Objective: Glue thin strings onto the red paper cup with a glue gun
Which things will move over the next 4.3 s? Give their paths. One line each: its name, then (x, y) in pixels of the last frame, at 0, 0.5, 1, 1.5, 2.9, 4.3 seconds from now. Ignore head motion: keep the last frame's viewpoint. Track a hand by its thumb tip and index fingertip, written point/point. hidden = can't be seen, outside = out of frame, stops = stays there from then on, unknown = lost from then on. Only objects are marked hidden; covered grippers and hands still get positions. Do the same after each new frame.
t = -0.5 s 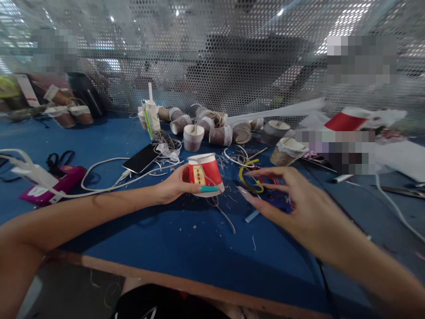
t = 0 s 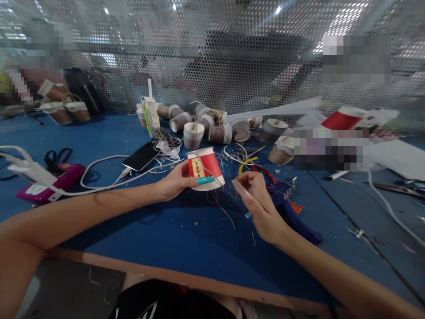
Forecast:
red paper cup: (205, 169) (205, 170) (207, 180) (209, 186) (206, 177) (207, 180)
thin brown string: (219, 202) (221, 189) (233, 170) (233, 171) (229, 201) (228, 194)
left hand: (205, 184)/(204, 164) (205, 185)/(207, 167) (201, 194)/(211, 174) (203, 201)/(216, 180) (211, 192)/(207, 170) (207, 198)/(213, 172)
right hand: (238, 186)/(234, 181) (229, 199)/(242, 208) (265, 168)/(280, 181) (272, 165)/(279, 175) unknown

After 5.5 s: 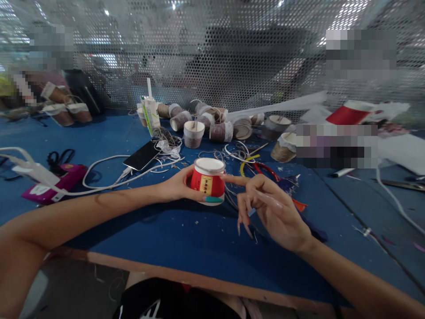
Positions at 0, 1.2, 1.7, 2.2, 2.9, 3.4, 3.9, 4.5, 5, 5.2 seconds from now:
red paper cup: (209, 181) (206, 181) (204, 182) (205, 181) (204, 171) stops
left hand: (210, 200)/(215, 173) (205, 203)/(216, 175) (205, 203)/(217, 178) (203, 199)/(216, 174) (207, 188)/(209, 163) (210, 192)/(208, 160) (210, 188)/(206, 159) stops
right hand: (257, 188)/(255, 200) (264, 184)/(258, 200) (262, 186)/(258, 202) (265, 180)/(261, 201) (284, 193)/(308, 187) (242, 209)/(238, 197) (242, 215)/(237, 204) (237, 214)/(235, 206) (237, 212)/(233, 204) (239, 210)/(238, 204)

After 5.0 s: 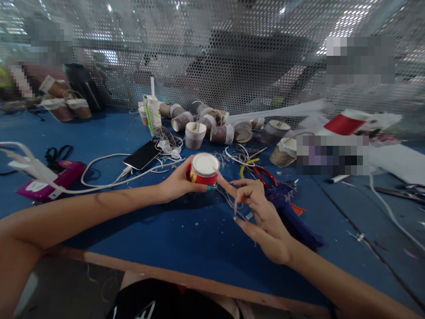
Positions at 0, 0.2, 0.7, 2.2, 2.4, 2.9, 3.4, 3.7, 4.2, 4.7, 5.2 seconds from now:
blue hot glue gun: (286, 203) (286, 203) (286, 203) hidden (265, 200) (265, 200) (267, 201) (266, 201) (269, 200) (272, 199) (272, 197)
left hand: (211, 189)/(208, 160) (211, 189)/(208, 161) (209, 182)/(211, 165) (210, 193)/(212, 170) (210, 194)/(214, 170) (211, 195)/(215, 170) (211, 196)/(215, 171) (211, 197)/(216, 170) (210, 197)/(215, 171) (206, 196)/(212, 169) (202, 195)/(211, 168)
right hand: (237, 215)/(234, 207) (240, 213)/(240, 207) (297, 201)/(305, 203) unknown

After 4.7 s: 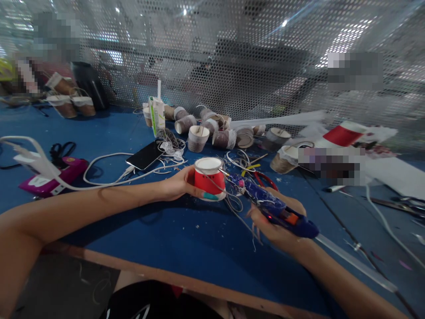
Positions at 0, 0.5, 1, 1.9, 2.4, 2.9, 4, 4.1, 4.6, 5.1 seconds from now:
red paper cup: (209, 179) (209, 179) (210, 180) (210, 177) (211, 181) (210, 176) (213, 189) stops
blue hot glue gun: (274, 205) (274, 202) (269, 183) (302, 206) stops
left hand: (208, 199)/(214, 173) (204, 198)/(213, 171) (207, 198)/(216, 175) (213, 191)/(216, 174) (206, 193)/(218, 176) (200, 169)/(215, 176) (210, 200)/(223, 183) (211, 201)/(223, 184) (212, 210)/(223, 188) (214, 212)/(221, 182)
right hand: (252, 203)/(260, 214) (253, 202)/(260, 212) (259, 188)/(275, 196) (251, 228)/(243, 227) (262, 197)/(249, 214) (301, 177)/(289, 186) (269, 194)/(262, 208) (264, 198)/(256, 211) (261, 201)/(253, 210) (246, 225)/(235, 224)

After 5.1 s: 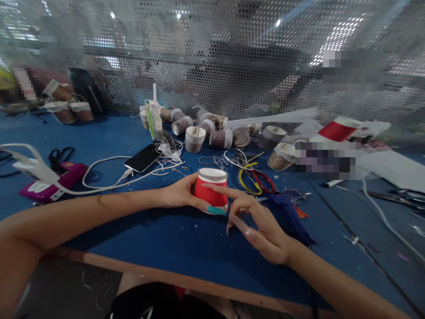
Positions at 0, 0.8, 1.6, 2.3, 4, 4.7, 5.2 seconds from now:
red paper cup: (211, 191) (213, 188) (206, 188) (207, 187) (204, 182) stops
blue hot glue gun: (286, 212) (286, 212) (286, 212) (286, 212) (283, 203) (265, 190) (274, 193)
left hand: (211, 211)/(218, 181) (209, 206)/(220, 178) (206, 202)/(218, 184) (208, 205)/(218, 184) (204, 193)/(213, 174) (205, 193)/(216, 177) (207, 197)/(215, 182)

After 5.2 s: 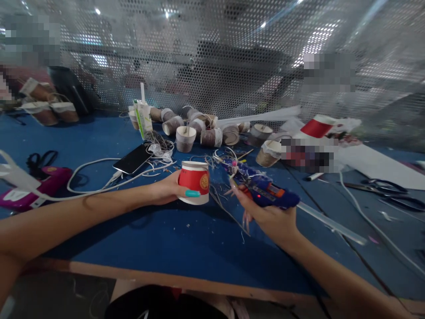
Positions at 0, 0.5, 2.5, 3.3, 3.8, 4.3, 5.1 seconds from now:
blue hot glue gun: (260, 188) (261, 198) stops
right hand: (235, 192)/(235, 195) (230, 196)/(237, 209) (233, 197)/(248, 212) stops

